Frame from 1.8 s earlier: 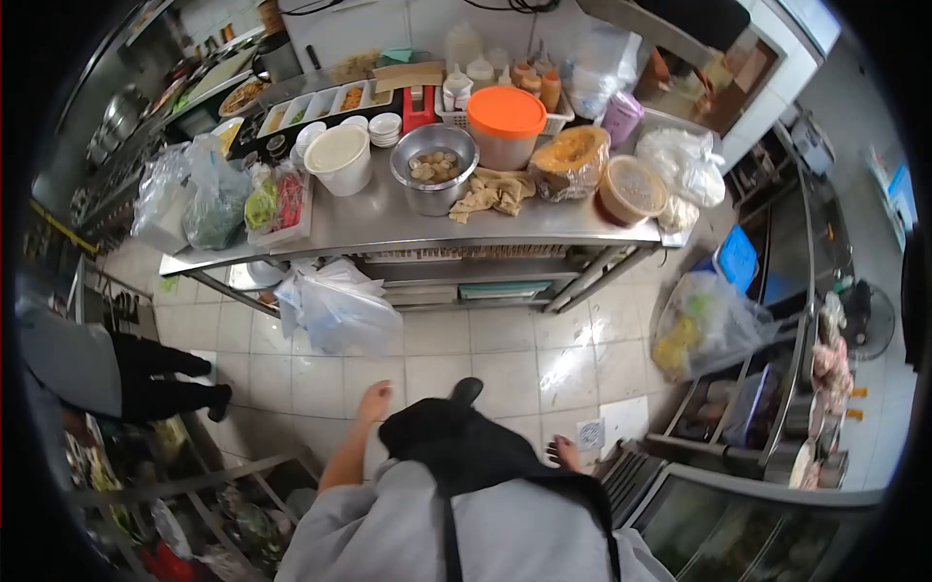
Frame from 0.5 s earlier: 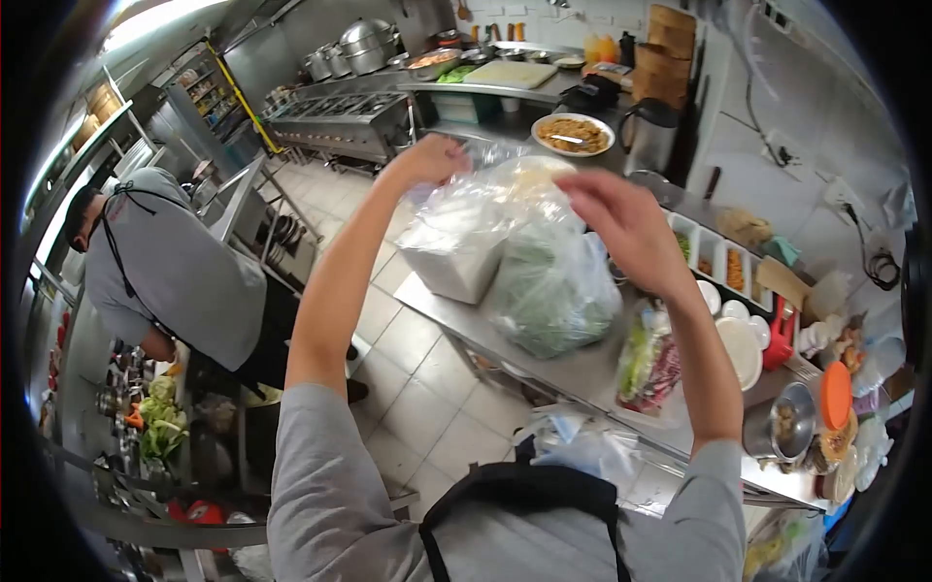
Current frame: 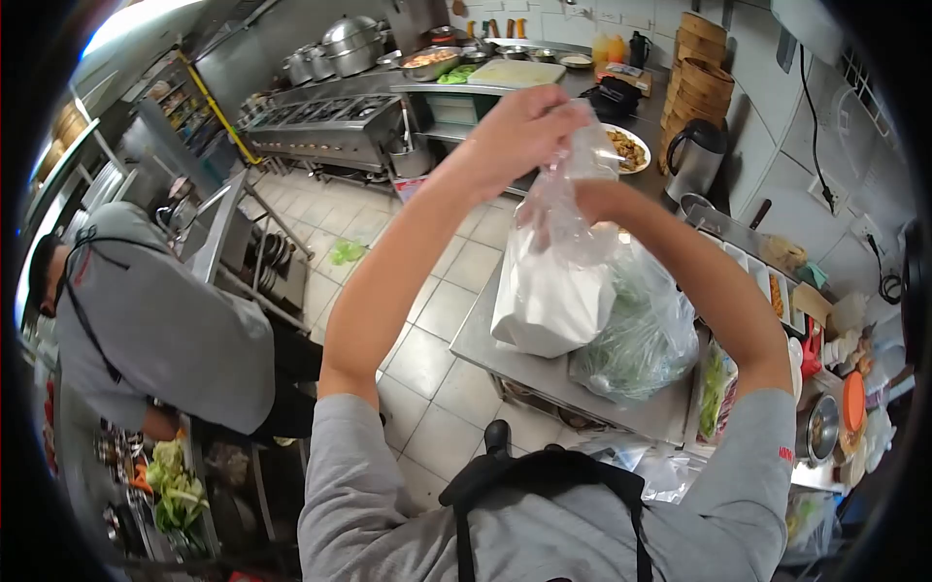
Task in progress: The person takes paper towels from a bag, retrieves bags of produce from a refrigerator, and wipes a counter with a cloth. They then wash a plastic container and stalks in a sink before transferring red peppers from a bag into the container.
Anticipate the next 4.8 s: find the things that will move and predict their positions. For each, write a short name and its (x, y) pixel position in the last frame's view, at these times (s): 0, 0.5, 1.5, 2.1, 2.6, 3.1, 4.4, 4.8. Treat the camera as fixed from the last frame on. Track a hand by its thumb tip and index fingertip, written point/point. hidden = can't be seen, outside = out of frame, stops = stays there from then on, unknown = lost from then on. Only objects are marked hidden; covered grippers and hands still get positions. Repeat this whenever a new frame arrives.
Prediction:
clear plastic bag of paper towels: (555, 276) (528, 267) (549, 274) (573, 278) (570, 280) (549, 290) stops
stack of white paper towels: hidden hidden (521, 277) (585, 155) (779, 105) (710, 170) (703, 18) (754, 44)
left hand: (584, 110)/(584, 125) (584, 164)/(579, 176) (593, 139)/(586, 148) (523, 205)/(557, 219) (528, 225)/(557, 243) (706, 171)/(699, 81) outside outside
right hand: (548, 244)/(532, 235) (543, 249)/(549, 236) (527, 259)/(540, 247) (629, 183)/(620, 144) (807, 117)/(808, 112) (729, 154)/(727, 94) unknown

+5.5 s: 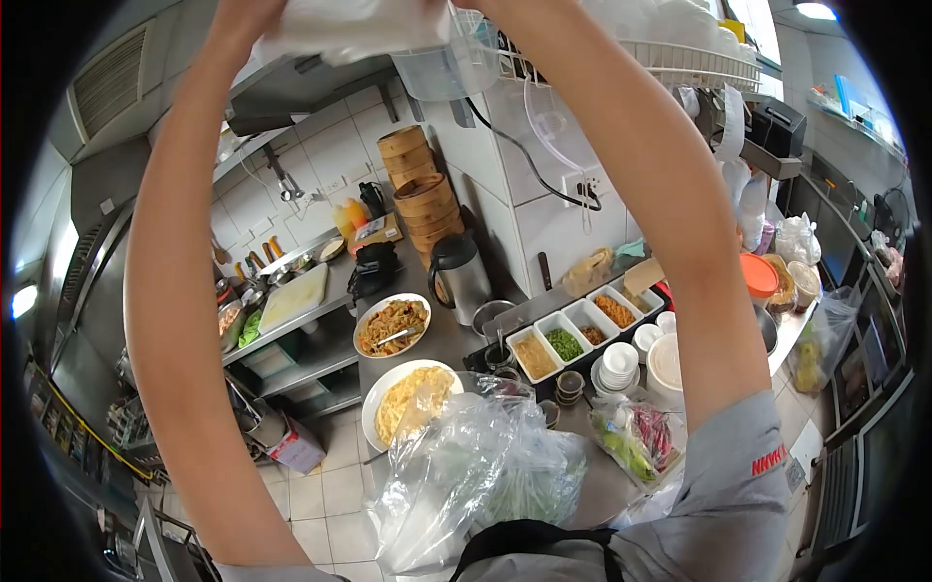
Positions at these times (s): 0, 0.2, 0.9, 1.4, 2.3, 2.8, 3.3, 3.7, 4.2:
clear plastic bag of paper towels: (437, 487) (437, 487) (437, 487) (437, 487) (659, 513) outside hidden hidden (837, 537)
stack of white paper towels: (357, 26) (391, 18) (433, 39) hidden hidden hidden hidden hidden hidden
left hand: outside outside (412, 38)/(405, 37) (327, 513)/(303, 454) outside unknown
right hand: outside outside (414, 31)/outside (449, 494)/(438, 407) outside unknown

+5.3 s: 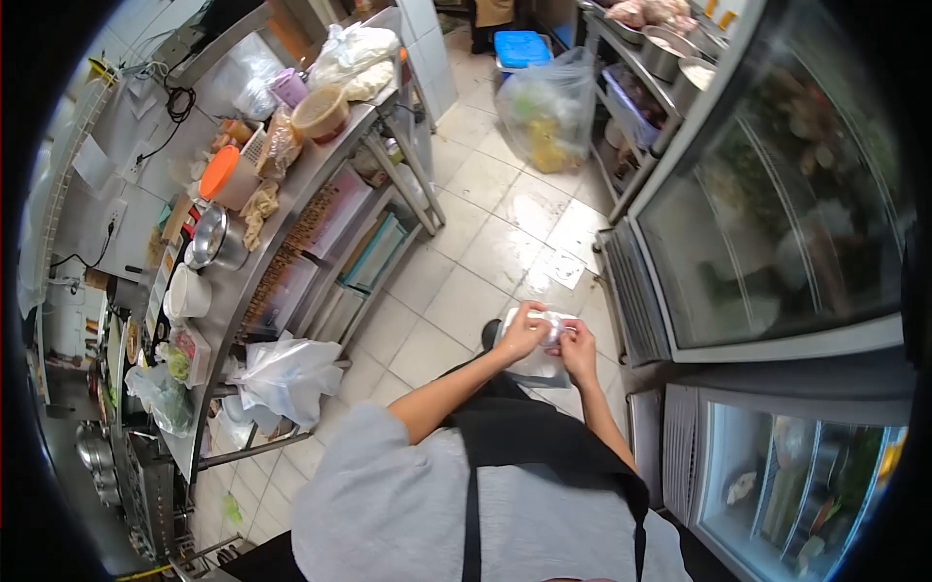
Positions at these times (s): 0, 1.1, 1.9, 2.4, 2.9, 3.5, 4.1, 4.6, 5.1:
clear plastic bag of paper towels: (539, 346) (470, 113) hidden hidden hidden hidden hidden hidden hidden
glass refrigerator door: (772, 204) (772, 204) (772, 204) (772, 204) (772, 204) (772, 204) (772, 204) (779, 236) (749, 113)
left hand: (549, 319)/(546, 306) (461, 166)/(475, 148) (428, 202)/(423, 207) (400, 269)/(399, 266) (388, 368)/(390, 365) (474, 383)/(475, 378) (470, 435)/(471, 429) (499, 425)/(500, 416) (660, 391)/(656, 349)
right hand: (563, 328)/(561, 320) (473, 135)/(476, 136) (436, 150)/(431, 149) (533, 197)/(536, 201) (527, 261)/(527, 258) (667, 425)/(672, 419) (821, 362)/(810, 345) (820, 361)/(808, 345) (745, 382)/(741, 374)

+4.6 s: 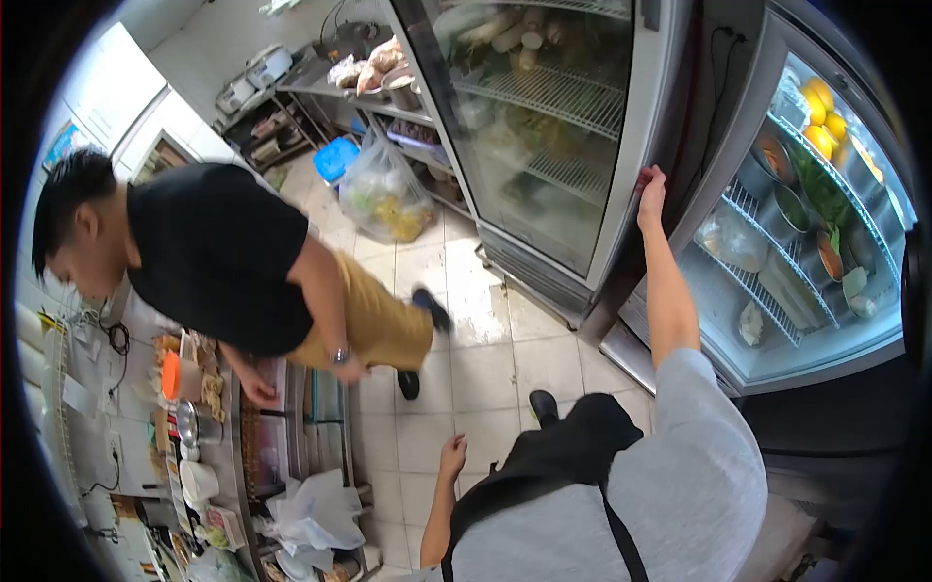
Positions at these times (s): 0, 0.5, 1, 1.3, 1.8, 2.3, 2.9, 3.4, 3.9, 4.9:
glass refrigerator door: (539, 128) (399, 96) (349, 204) (378, 216) (387, 244) (391, 245) (340, 222) (327, 143) (347, 129) (376, 216)
pale green cabbage: hidden (547, 168) (513, 180) (503, 184) (567, 185) (586, 187) hidden hidden hidden hidden
left hand: (464, 437)/(463, 431) (538, 312)/(506, 287) (424, 316)/(411, 327) (379, 303)/(370, 308) (346, 293)/(339, 299) (349, 296)/(336, 301) (353, 316)/(358, 324) (433, 402)/(428, 404) (241, 329)/(238, 325) (172, 214)/(179, 216)
right hand: (656, 163)/(637, 166) (594, 242)/(586, 241) (528, 217)/(521, 197) (505, 196)/(503, 172) (559, 179)/(580, 173) (572, 210)/(563, 193) (551, 236)/(545, 217) (369, 302)/(367, 285) (323, 285)/(324, 269) (241, 270)/(246, 271)

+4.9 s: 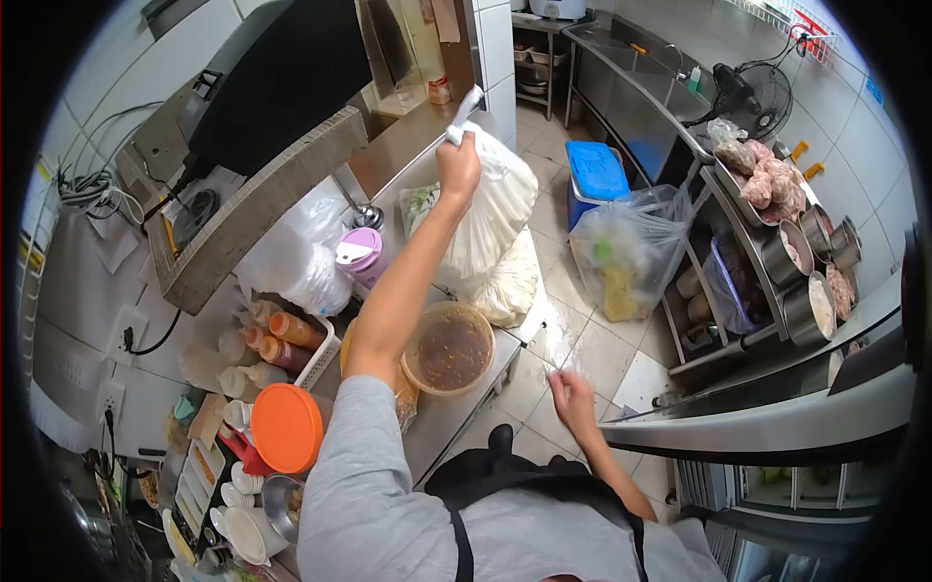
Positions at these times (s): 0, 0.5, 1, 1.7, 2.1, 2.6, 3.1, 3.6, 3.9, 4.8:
large white bag of produce: (484, 204) (525, 146) (540, 283) (634, 544) (711, 483) (767, 447) (753, 428) (753, 420) (763, 418) (786, 386)
small plastic bag of pale produce: (507, 284) (491, 295) (554, 377) (650, 562) (679, 566) (734, 513) (750, 475) (753, 450) (755, 455) hidden
left hand: (465, 126)/(471, 141) (440, 14)/(468, 14) (504, 274)/(453, 160) (674, 530)/(677, 531) (738, 473)/(735, 475) (780, 429)/(783, 428) (761, 432)/(760, 433) (751, 429)/(749, 432) (765, 429)/(756, 411) (713, 453)/(714, 441)
right hand: (553, 375)/(556, 377) (507, 260)/(510, 246) (578, 385)/(583, 371) (670, 558)/(674, 551) (699, 563)/(703, 558) (749, 513)/(749, 511) (770, 468)/(772, 464) (758, 440)/(767, 431) (750, 455)/(769, 457) (776, 395)/(794, 391)

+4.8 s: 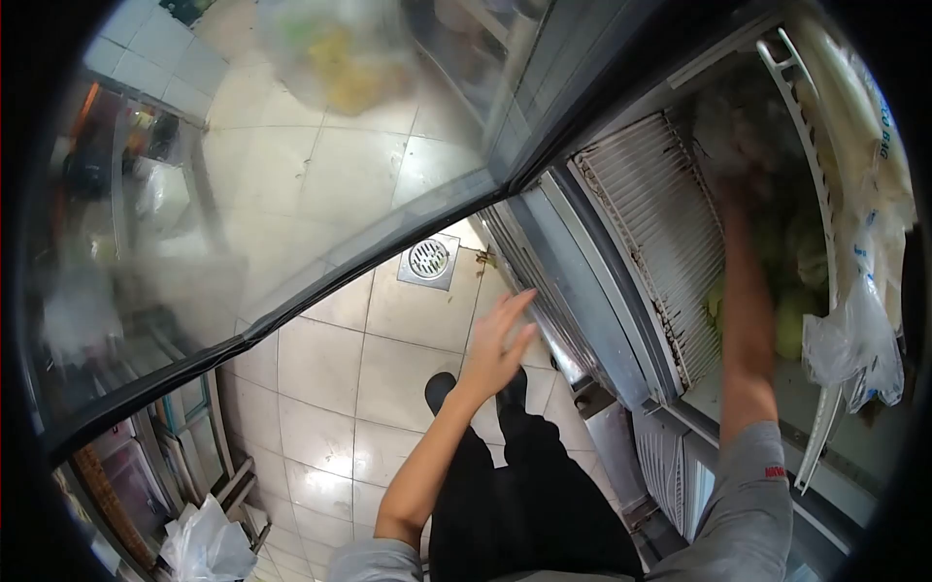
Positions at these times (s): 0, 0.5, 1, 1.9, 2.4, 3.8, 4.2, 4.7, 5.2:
left hand: (538, 330)/(533, 292) (525, 396)/(523, 376) (526, 407)/(524, 395) (537, 403)/(533, 392) (540, 397)/(536, 387) (394, 503)/(396, 489) outside outside outside
right hand: (714, 156)/(755, 149) (733, 165)/(746, 133) (723, 207)/(723, 190) (739, 142)/(749, 110) (742, 157)/(756, 124) (537, 397)/(535, 377) outside (141, 544)/(119, 526) unknown

